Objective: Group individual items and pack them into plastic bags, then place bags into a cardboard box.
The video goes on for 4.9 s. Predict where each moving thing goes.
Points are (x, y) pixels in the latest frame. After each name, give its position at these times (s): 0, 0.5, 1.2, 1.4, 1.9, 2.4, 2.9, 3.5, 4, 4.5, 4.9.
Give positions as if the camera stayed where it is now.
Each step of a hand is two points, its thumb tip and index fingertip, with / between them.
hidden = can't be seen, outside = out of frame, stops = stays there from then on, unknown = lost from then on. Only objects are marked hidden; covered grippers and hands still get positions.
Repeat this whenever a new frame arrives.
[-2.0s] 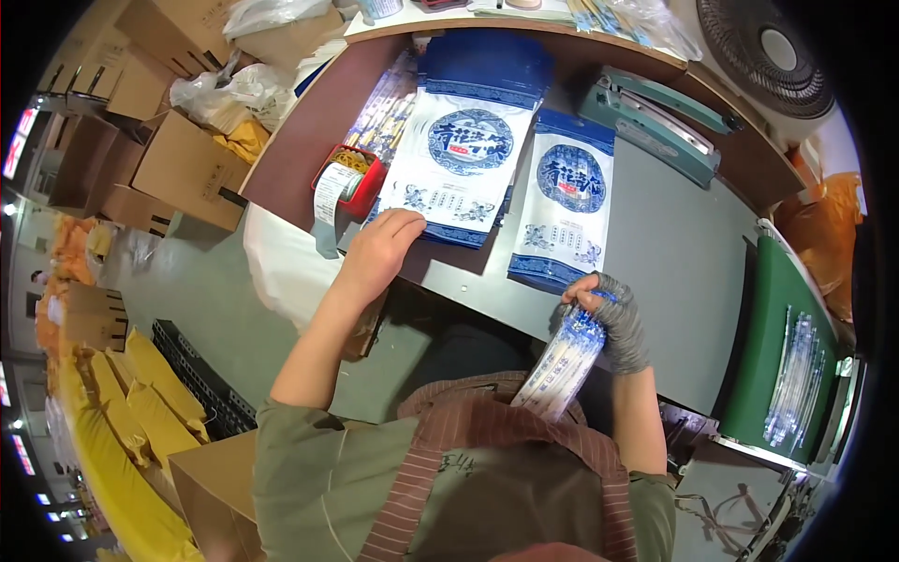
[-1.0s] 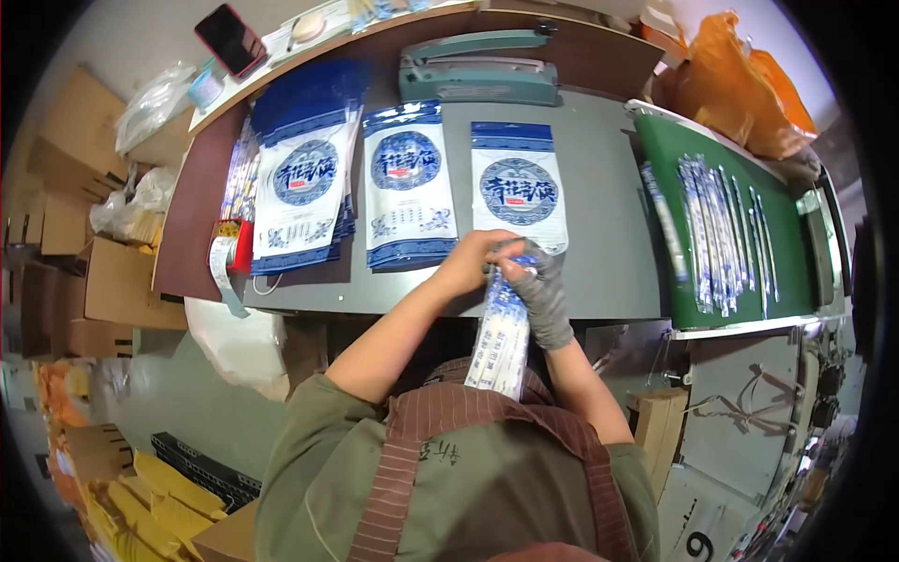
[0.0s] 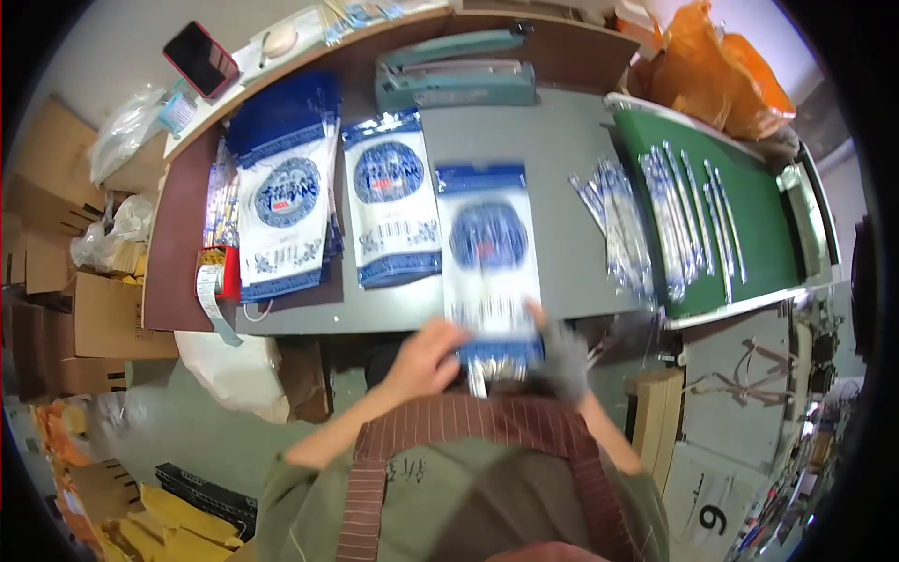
blue and white printed plastic bag: (487, 261) (530, 202) (493, 169) (467, 123) (391, 188) stops
bundle of wrapped chopsticks: (494, 330) (525, 226) (487, 192) (460, 136) (390, 188) hidden hidden hidden hidden hidden hidden
bundle of wrapped chopsticks: (657, 225) (657, 225) (657, 225) (657, 225) (614, 202) (534, 221) (553, 191) (560, 213) (440, 340) (420, 349) (455, 347)
left hand: (451, 341)/(463, 321) (440, 164)/(486, 140) (490, 146)/(475, 44) (434, 66)/(429, 49) (389, 262)/(398, 234) (528, 174)/(481, 152) (575, 182)/(516, 149) (552, 287)/(542, 207) (285, 307)/(276, 281) (276, 263)/(271, 254) (356, 204)/(362, 201)
right hand: (525, 333)/(529, 291) (644, 163)/(611, 145) (570, 94)/(533, 92) outside (590, 217)/(619, 184) (620, 205)/(639, 209) (538, 166)/(536, 152) (541, 208)/(586, 134) (462, 256)/(455, 258) (445, 266)/(442, 267) (483, 267)/(479, 269)

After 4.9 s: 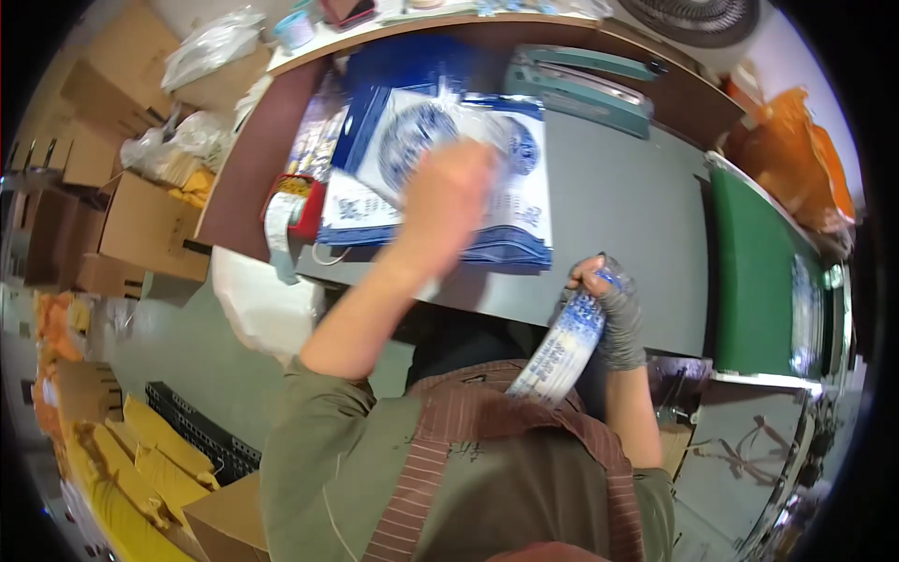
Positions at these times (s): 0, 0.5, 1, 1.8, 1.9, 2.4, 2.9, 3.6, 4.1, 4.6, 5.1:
blue and white printed plastic bag: (419, 152) (569, 214) (588, 249) (577, 278) (579, 269) (678, 223) (617, 148) (488, 164) (493, 171) stops
bundle of wrapped chopsticks: (565, 344) (579, 342) (563, 351) (558, 329) (563, 325) (697, 245) (636, 169) (507, 162) hidden hidden hidden
bundle of wrapped chopsticks: (805, 316) (805, 316) (805, 316) (805, 316) (805, 316) (805, 316) (805, 316) (805, 316) (695, 264) (668, 265) (722, 221)
left hand: (483, 178)/(488, 177) (582, 284)/(597, 267) (557, 346)/(579, 328) (525, 351)/(528, 350) (526, 355)/(524, 354) (688, 143)/(672, 141) (626, 67)/(619, 52) (536, 257)/(536, 227) (673, 241)/(640, 221) (617, 201)/(605, 197) (640, 189)/(619, 158)
right hand: (590, 276)/(582, 277) (593, 285)/(590, 276) (558, 387)/(578, 354) (569, 373)/(579, 342) (579, 364)/(592, 331) (774, 213)/(757, 178) (694, 68)/(673, 50) (774, 273)/(783, 263) (671, 266)/(695, 254) (675, 259)/(674, 259) (641, 177)/(645, 164)

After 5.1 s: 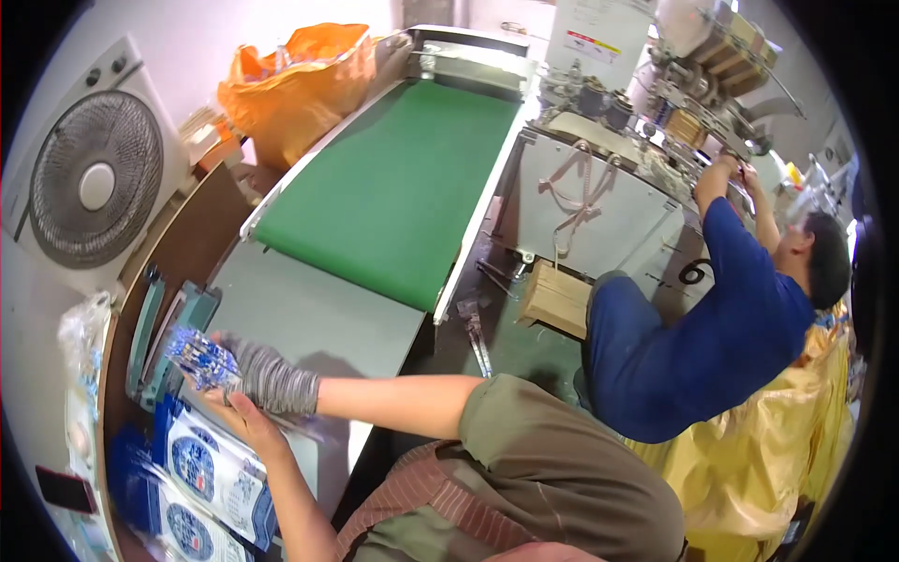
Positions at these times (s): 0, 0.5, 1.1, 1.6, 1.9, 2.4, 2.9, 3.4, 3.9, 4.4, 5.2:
blue and white printed plastic bag: (197, 537) (197, 537) (197, 537) (200, 539) (190, 555) (203, 461) (285, 361) (255, 403) (262, 508) (248, 457) (229, 444)
bundle of wrapped chopsticks: (225, 372) (287, 349) (376, 442) (367, 459) (367, 463) (394, 444) (376, 447) (388, 440) (370, 451) (371, 442) (381, 437)
left hand: (228, 384)/(215, 366) (299, 391)/(256, 380) (365, 480)/(368, 464) outside (201, 557)/(212, 561) (267, 427)/(260, 422) (336, 412)/(330, 385) (328, 428)/(306, 415) (329, 469)/(308, 452) (321, 442)/(314, 429) (348, 431)/(351, 411)
right hand: (218, 381)/(218, 351) (255, 412)/(235, 354) (295, 462)/(272, 439) (286, 481)/(288, 474) (289, 482)/(294, 477) (322, 442)/(324, 439) (321, 438)/(314, 436) (347, 440)/(335, 406) (359, 455)/(333, 402) (360, 469)/(348, 444) (369, 449)/(362, 415)

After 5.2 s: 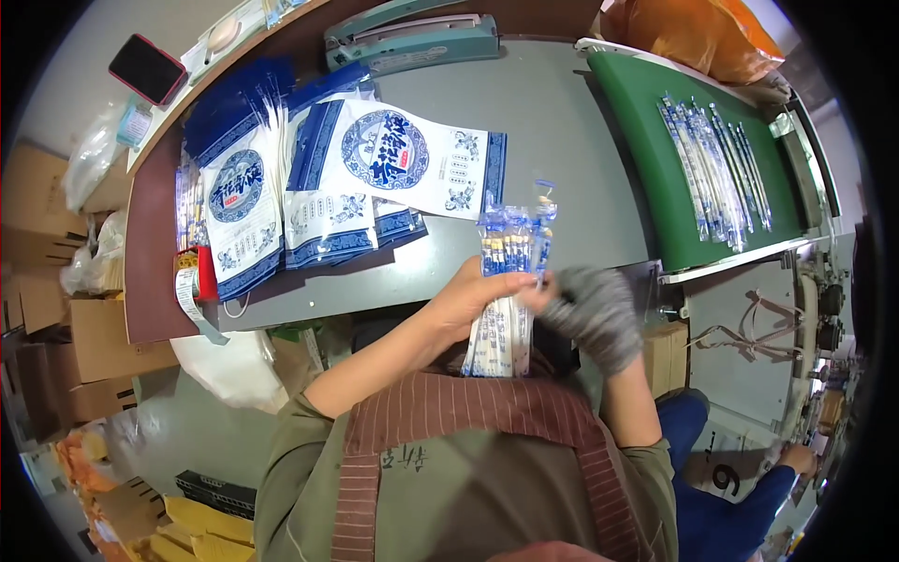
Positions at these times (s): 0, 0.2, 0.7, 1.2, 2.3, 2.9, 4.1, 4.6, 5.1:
blue and white printed plastic bag: (400, 155) (400, 155) (401, 154) (424, 191) (489, 274) (481, 176) (455, 99) (411, 43) (313, 152)
bundle of wrapped chopsticks: (506, 292) (530, 311) (540, 312) (503, 308) (490, 316) (489, 213) (479, 113) (425, 59) (319, 152)
left hand: (530, 266)/(537, 253) (563, 298)/(566, 296) (490, 183)/(482, 181) (476, 253)/(472, 237) (481, 386)/(488, 376) (445, 266)/(451, 242) (472, 119)/(445, 34) outside (318, 220)/(315, 203)
right hand: (524, 299)/(548, 268) (538, 244)/(543, 221) (560, 245)/(550, 246) (499, 232)/(491, 233) (491, 384)/(496, 357) (535, 268)/(526, 224) (531, 9)/outside outside (521, 172)/(522, 131)

